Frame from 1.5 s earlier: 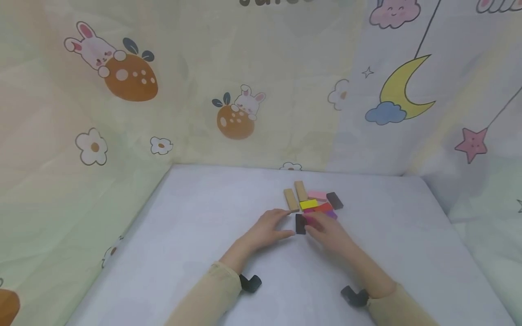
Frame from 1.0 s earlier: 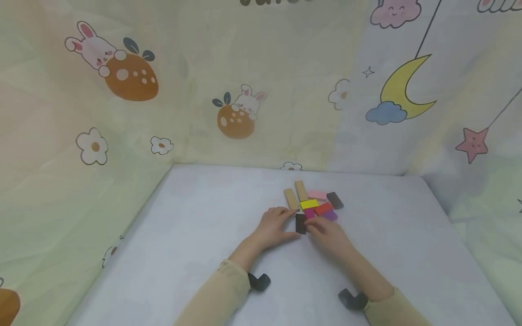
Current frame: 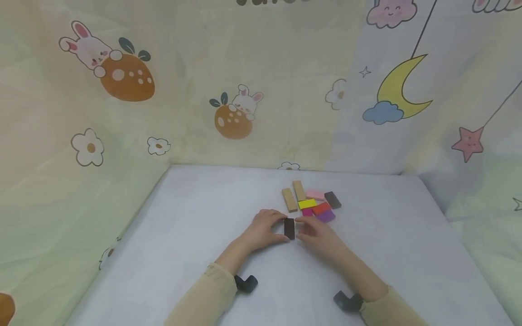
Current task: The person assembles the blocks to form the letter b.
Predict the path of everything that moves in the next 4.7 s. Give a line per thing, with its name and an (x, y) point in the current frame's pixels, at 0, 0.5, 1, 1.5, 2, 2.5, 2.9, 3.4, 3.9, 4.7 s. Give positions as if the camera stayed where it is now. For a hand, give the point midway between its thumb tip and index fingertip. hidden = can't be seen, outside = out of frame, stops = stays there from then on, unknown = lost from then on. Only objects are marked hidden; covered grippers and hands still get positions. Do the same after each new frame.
dark brown block: (290, 228) (279, 234) (277, 234) (277, 234) (277, 235) (278, 235) hidden hidden hidden (277, 234)
magenta block: (307, 213) (307, 213) (307, 213) (307, 213) (304, 220) (296, 221) (296, 220) (296, 222) (296, 222) (287, 215)
left hand: (290, 229) (279, 235) stops
right hand: (298, 229) (284, 233) (282, 235) (282, 235) (306, 216) (300, 222) (300, 221) (299, 223) (299, 223) (291, 217)

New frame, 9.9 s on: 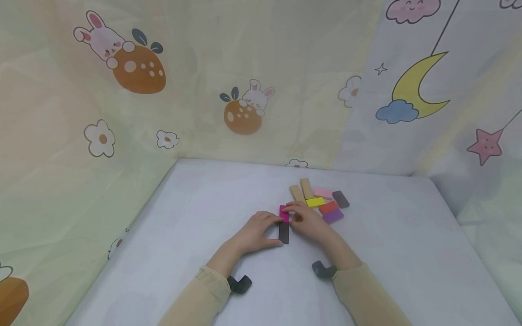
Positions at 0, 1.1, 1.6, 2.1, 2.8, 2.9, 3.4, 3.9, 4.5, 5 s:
right hand: (287, 218) (301, 207) (303, 204) (303, 205) (299, 205) (299, 204) (296, 198) (295, 195) (294, 195) (290, 190)

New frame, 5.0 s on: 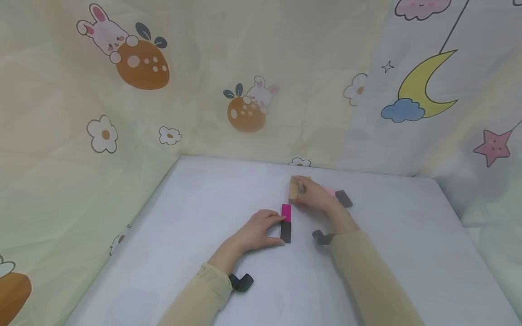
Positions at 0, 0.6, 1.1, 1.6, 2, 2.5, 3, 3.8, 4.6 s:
right hand: (293, 189) (288, 193) (289, 194) (288, 192) (289, 192) (289, 192) (289, 192) (301, 182) (309, 186)

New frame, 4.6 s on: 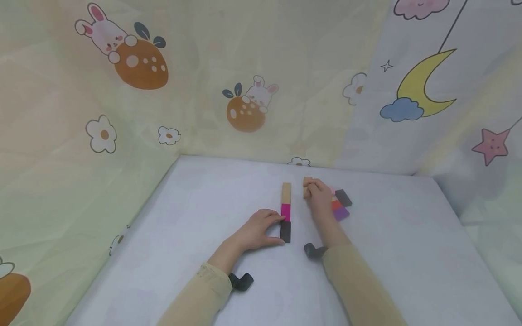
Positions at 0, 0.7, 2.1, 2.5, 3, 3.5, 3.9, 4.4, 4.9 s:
long wooden block: (307, 187) (307, 186) (300, 187) (300, 187) (300, 188) (299, 187) (299, 186) (294, 176) (291, 173)
right hand: (309, 186) (309, 186) (302, 188) (302, 187) (304, 185) (302, 187) (301, 184) (297, 175) (294, 172)

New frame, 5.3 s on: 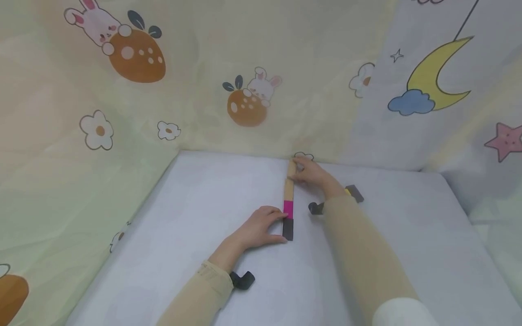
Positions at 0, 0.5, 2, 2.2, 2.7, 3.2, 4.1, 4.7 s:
right hand: (294, 168) (293, 169) (292, 167) (292, 167) (291, 167) (298, 175) (356, 204) (353, 212)

